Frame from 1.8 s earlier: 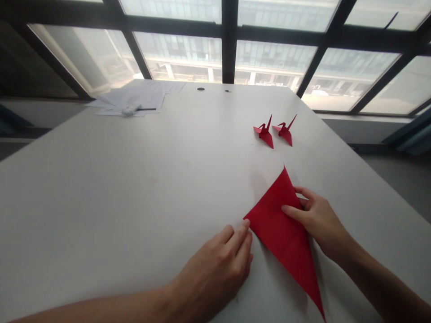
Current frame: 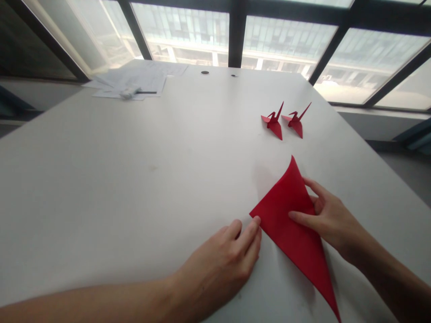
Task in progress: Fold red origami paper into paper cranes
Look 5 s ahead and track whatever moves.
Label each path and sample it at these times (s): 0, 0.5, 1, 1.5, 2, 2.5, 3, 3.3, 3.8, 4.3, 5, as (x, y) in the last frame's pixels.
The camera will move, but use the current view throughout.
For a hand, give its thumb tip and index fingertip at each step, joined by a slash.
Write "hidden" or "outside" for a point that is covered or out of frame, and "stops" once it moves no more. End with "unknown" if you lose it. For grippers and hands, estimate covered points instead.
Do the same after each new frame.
red origami paper sheet: (291, 221) (291, 221) (291, 221) (291, 221) (291, 221) (291, 222) (293, 231) (291, 225) (291, 224) (290, 221) (292, 220)
left hand: (253, 253)/(261, 238) (252, 254)/(260, 238) (252, 254)/(260, 239) (252, 256)/(260, 238) (254, 254)/(261, 237) (263, 250)/(264, 234) (254, 246)/(267, 223) (254, 244)/(267, 224) stops
right hand: (288, 211)/(293, 178) (288, 211)/(293, 178) (288, 210)/(292, 178) (288, 210)/(292, 178) (288, 210)/(291, 178) (287, 211)/(289, 178) (305, 192)/(284, 208) (289, 210)/(291, 222) (284, 176)/(284, 177) (310, 143)/(305, 142) (318, 216)/(302, 229)

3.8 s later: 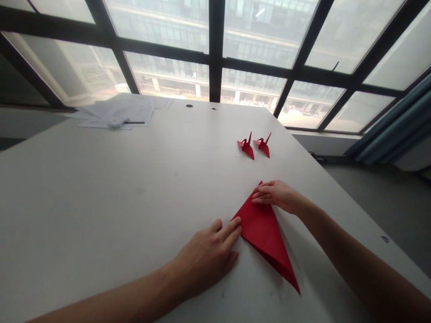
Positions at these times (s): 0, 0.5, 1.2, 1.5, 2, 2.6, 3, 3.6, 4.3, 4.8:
left hand: (233, 250)/(243, 231) (233, 250)/(244, 230) (233, 248)/(245, 230) (235, 247)/(246, 229) (234, 247)/(245, 229) (236, 248)/(245, 230) (234, 247)/(245, 229) (234, 248)/(245, 230) (248, 226)/(254, 227) (268, 243)/(269, 223)
right hand: (256, 189)/(256, 190) (272, 162)/(270, 162) (281, 218)/(270, 230) (303, 247)/(290, 264) (327, 224)/(311, 244) (282, 228)/(269, 228) (306, 269)/(297, 281) (269, 213)/(272, 225) (267, 221)/(256, 215) (274, 205)/(268, 205)

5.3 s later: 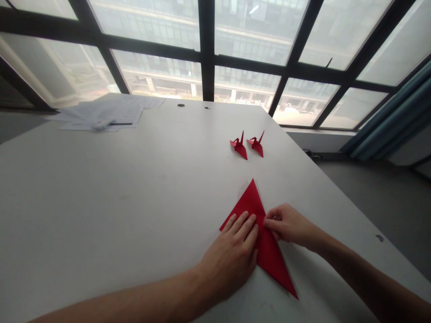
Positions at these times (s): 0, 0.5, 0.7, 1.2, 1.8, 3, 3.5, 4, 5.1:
red origami paper sheet: (258, 231) (258, 231) (258, 231) (256, 230) (257, 228) (248, 218) (246, 214) (264, 203) (258, 214)
left hand: (257, 250)/(264, 226) (258, 249)/(264, 228) (258, 250)/(263, 228) (257, 247)/(263, 227) (257, 247)/(263, 226) (237, 214)/(247, 207) (215, 188)/(222, 187) (246, 225)/(254, 222) (245, 231)/(256, 217)
right hand: (263, 223)/(267, 232) (256, 190)/(257, 194) (253, 180)/(254, 182) (253, 188)/(256, 190) (279, 250)/(287, 263) (255, 220)/(243, 207) (243, 227)/(239, 221) (281, 189)/(280, 186) (283, 187)/(285, 178)

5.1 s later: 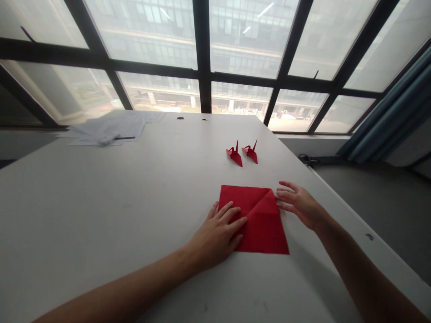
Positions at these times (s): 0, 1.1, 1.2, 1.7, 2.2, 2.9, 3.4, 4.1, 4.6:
red origami paper sheet: (253, 217) (237, 217) (237, 216) (255, 224) (254, 211) (252, 212) (253, 212) (256, 212) (259, 211)
left hand: (241, 234)/(251, 220) (209, 189)/(214, 191) (204, 187)/(210, 184) (239, 229)/(251, 220) (236, 202)/(237, 192) (236, 208)/(233, 205) (237, 209)/(235, 206) (238, 208)/(239, 205) (236, 205)/(238, 207)
right hand: (275, 191)/(278, 182) (257, 219)/(239, 204) (250, 230)/(232, 218) (255, 209)/(257, 198) (262, 196)/(261, 190) (260, 196)/(261, 192) (264, 194)/(262, 187) (266, 194)/(266, 186) (268, 193)/(268, 185)

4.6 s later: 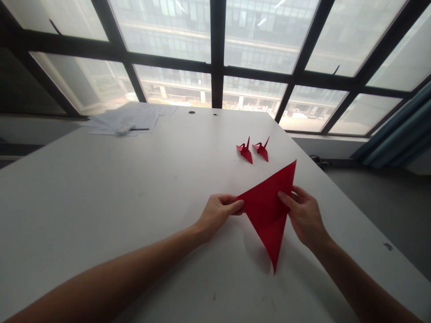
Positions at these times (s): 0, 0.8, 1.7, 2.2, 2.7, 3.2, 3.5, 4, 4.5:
red origami paper sheet: (269, 209) (269, 209) (272, 216) (272, 219) (271, 218) (272, 221) (270, 214) (251, 183) (247, 180)
left hand: (246, 201)/(247, 204) (247, 202)/(249, 204) (247, 204)/(247, 211) (249, 207)/(247, 214) (248, 206)/(246, 212) (250, 209)/(246, 216) (248, 204)/(245, 210) (231, 186)/(228, 189) (226, 181)/(223, 183)
right hand: (280, 191)/(281, 183) (281, 191)/(282, 183) (291, 182)/(285, 181) (299, 177)/(296, 180) (283, 186)/(278, 185) (294, 178)/(289, 182) (298, 176)/(287, 178) (263, 206)/(258, 203) (263, 216)/(259, 215)

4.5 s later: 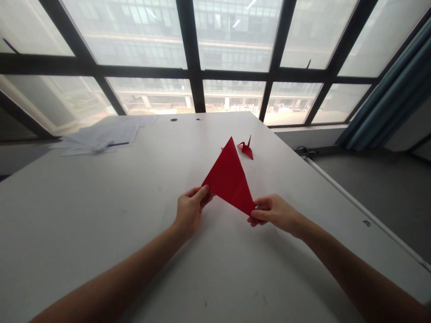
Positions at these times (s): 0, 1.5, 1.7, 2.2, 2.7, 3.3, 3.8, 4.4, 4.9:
red origami paper sheet: (230, 181) (253, 216) (251, 218) (254, 221) stops
left hand: (210, 186)/(207, 188) (244, 240)/(254, 224) (255, 258)/(252, 219) (258, 264)/(251, 223) unknown
right hand: (249, 214)/(246, 214) (256, 206)/(260, 181) (257, 207)/(259, 182) (258, 208)/(259, 185) (259, 208)/(258, 187) (259, 208)/(258, 187) (259, 208)/(258, 186) (259, 208)/(258, 187) (261, 201)/(260, 186)

